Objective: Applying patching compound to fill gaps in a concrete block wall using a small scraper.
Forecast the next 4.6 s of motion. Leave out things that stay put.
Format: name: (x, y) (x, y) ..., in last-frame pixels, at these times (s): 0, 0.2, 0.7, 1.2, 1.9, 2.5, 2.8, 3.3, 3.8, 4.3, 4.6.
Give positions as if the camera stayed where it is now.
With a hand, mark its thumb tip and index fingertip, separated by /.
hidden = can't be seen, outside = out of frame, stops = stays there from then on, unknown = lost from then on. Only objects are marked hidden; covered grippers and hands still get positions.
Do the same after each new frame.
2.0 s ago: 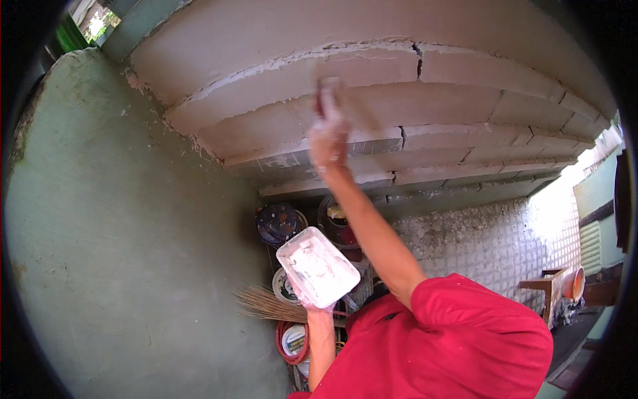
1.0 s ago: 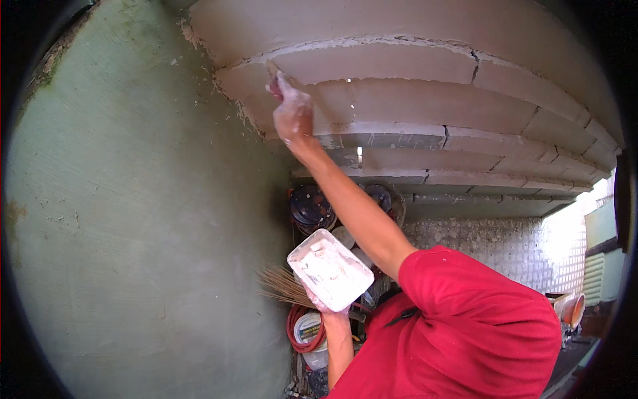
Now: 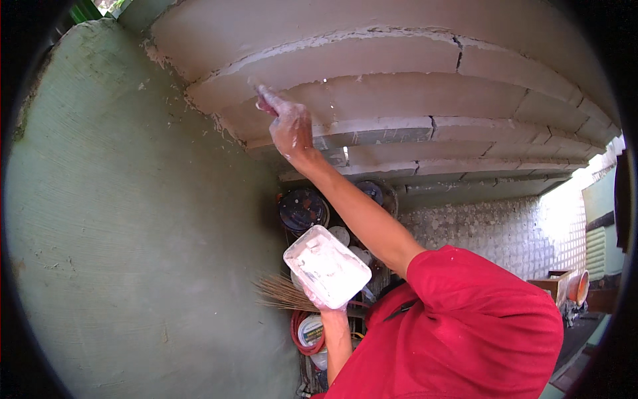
white plastic tub of patching compound: (327, 266) (326, 266) (325, 262) (322, 265) (318, 265) (330, 256) (333, 257) (338, 252) (341, 253) (337, 260) (336, 260)
small red-handled scraper: (263, 97) (327, 90) (383, 98) (403, 81) (406, 81) (311, 79) (453, 67) (412, 74) (422, 80) (439, 71) (370, 67)
left hand: (299, 276)/(307, 251) (296, 274)/(307, 249) (296, 269)/(308, 244) (297, 274)/(303, 251) (298, 278)/(297, 253) (304, 262)/(316, 237) (307, 262)/(318, 239) (313, 257)/(327, 234) (313, 256)/(330, 233) (308, 263)/(322, 240) unknown
right hand: (280, 116)/(261, 87) (335, 109)/(322, 83) (394, 113)/(379, 94) (401, 98)/(406, 77) (409, 88)/(409, 80) (329, 95)/(311, 66) (451, 80)/(456, 62) (418, 97)/(410, 67) (430, 93)/(418, 72) (438, 85)/(437, 85) (378, 89)/(372, 59)

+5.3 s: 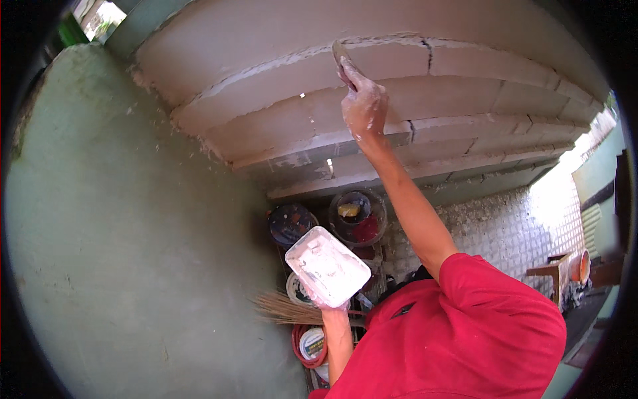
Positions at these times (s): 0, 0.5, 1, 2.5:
white plastic tub of patching compound: (327, 266) (314, 279) (318, 273) (341, 261)
small red-handled scraper: (343, 66) (216, 111) (432, 72) (383, 111)
left hand: (300, 276)/(309, 251) (290, 293)/(293, 268) (295, 283)/(299, 259) (314, 267)/(329, 243)
right hand: (355, 89)/(345, 60) (232, 121)/(218, 104) (433, 78)/(432, 84) (390, 119)/(385, 112)

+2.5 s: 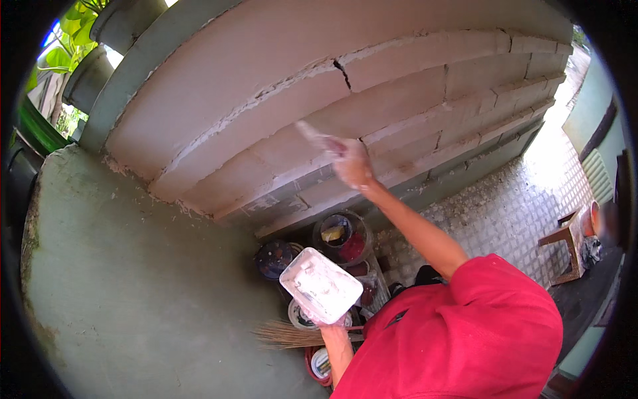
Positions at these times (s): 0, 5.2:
white plastic tub of patching compound: (320, 285) (342, 277)
small red-handled scraper: (321, 141) (345, 93)
left hand: (295, 295)/(306, 271) (318, 288)/(326, 263)
right hand: (328, 146)/(324, 140) (364, 109)/(351, 90)

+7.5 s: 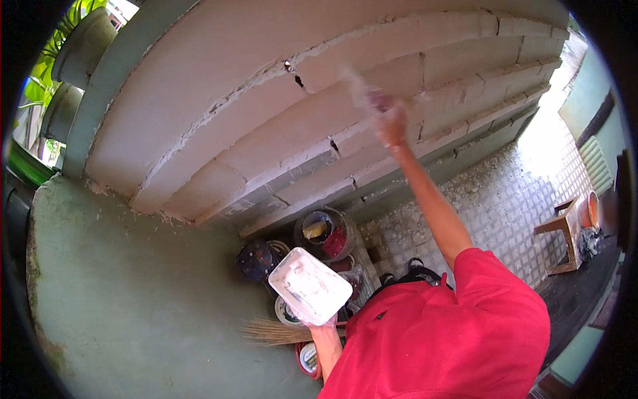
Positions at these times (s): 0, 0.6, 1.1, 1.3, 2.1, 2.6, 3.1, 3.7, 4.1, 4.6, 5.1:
white plastic tub of patching compound: (310, 286) (317, 280) (333, 266) (349, 254) (354, 259) (352, 264) (350, 269) (351, 270) (352, 270) (351, 270) (346, 276)
small red-handled scraper: (365, 92) (338, 89) (431, 54) (418, 44) (421, 69) (444, 45) (398, 51) (415, 70) (407, 64) (405, 72) (430, 63)
left hand: (287, 296)/(295, 272) (293, 291)/(303, 268) (311, 271)/(322, 250) (324, 260)/(335, 237) (329, 269)/(338, 246) unknown
right hand: (368, 103)/(370, 101) (346, 101)/(346, 94) (437, 63)/(433, 42) (421, 60)/(414, 41) (429, 80)/(419, 62) (440, 54)/(441, 55) (403, 70)/(404, 62) (414, 86)/(410, 65) (403, 79)/(400, 58) (410, 86)/(404, 64) (433, 64)/(430, 58)

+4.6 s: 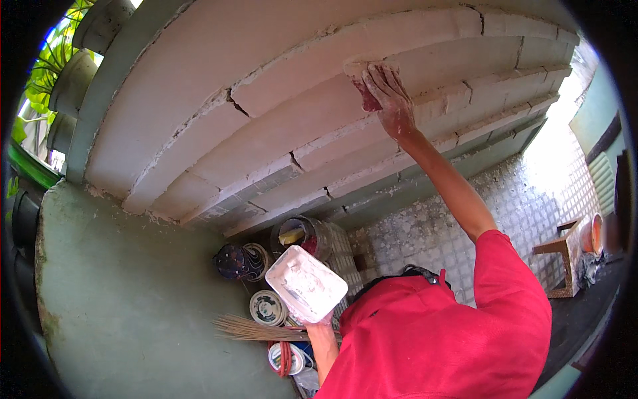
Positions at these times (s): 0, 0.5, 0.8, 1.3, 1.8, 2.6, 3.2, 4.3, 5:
white plastic tub of patching compound: (306, 283) (302, 287) (300, 290) (283, 293) (281, 290) (294, 273) (336, 263) (337, 252) (316, 259)
small red-handled scraper: (369, 83) (399, 71) (355, 76) (293, 109) (419, 50) (383, 72) (419, 44) (450, 60) (428, 38)
right hand: (376, 97)/(365, 75) (401, 72)/(400, 65) (362, 96)/(359, 83) (301, 125)/(292, 107) (418, 59)/(417, 57) (389, 93)/(382, 76) (423, 60)/(413, 40) (456, 71)/(449, 54) (431, 53)/(431, 46)

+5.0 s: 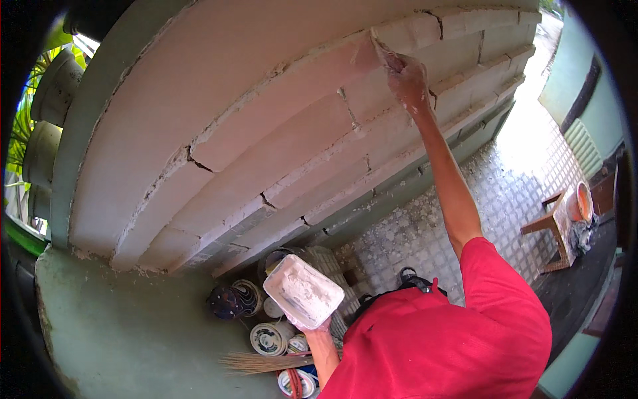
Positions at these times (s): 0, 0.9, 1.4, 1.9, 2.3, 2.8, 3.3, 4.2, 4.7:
white plastic tub of patching compound: (303, 291) (283, 300) (302, 289) (322, 277) (330, 265) (325, 261) (327, 266) (322, 282) (319, 285)
small red-handled scraper: (386, 54) (330, 89) (400, 58) (398, 91) (411, 53) (361, 80) (385, 72) (372, 82) (416, 59)
left hand: (280, 298)/(288, 278) (259, 303)/(270, 283) unknown
right hand: (391, 70)/(390, 62) (328, 99)/(325, 88) (397, 69)/(394, 51) (404, 98)/(398, 83) (414, 63)/(413, 59) (367, 92)/(357, 76) (392, 86)/(383, 65) (376, 91)/(369, 76) (421, 66)/(416, 55)

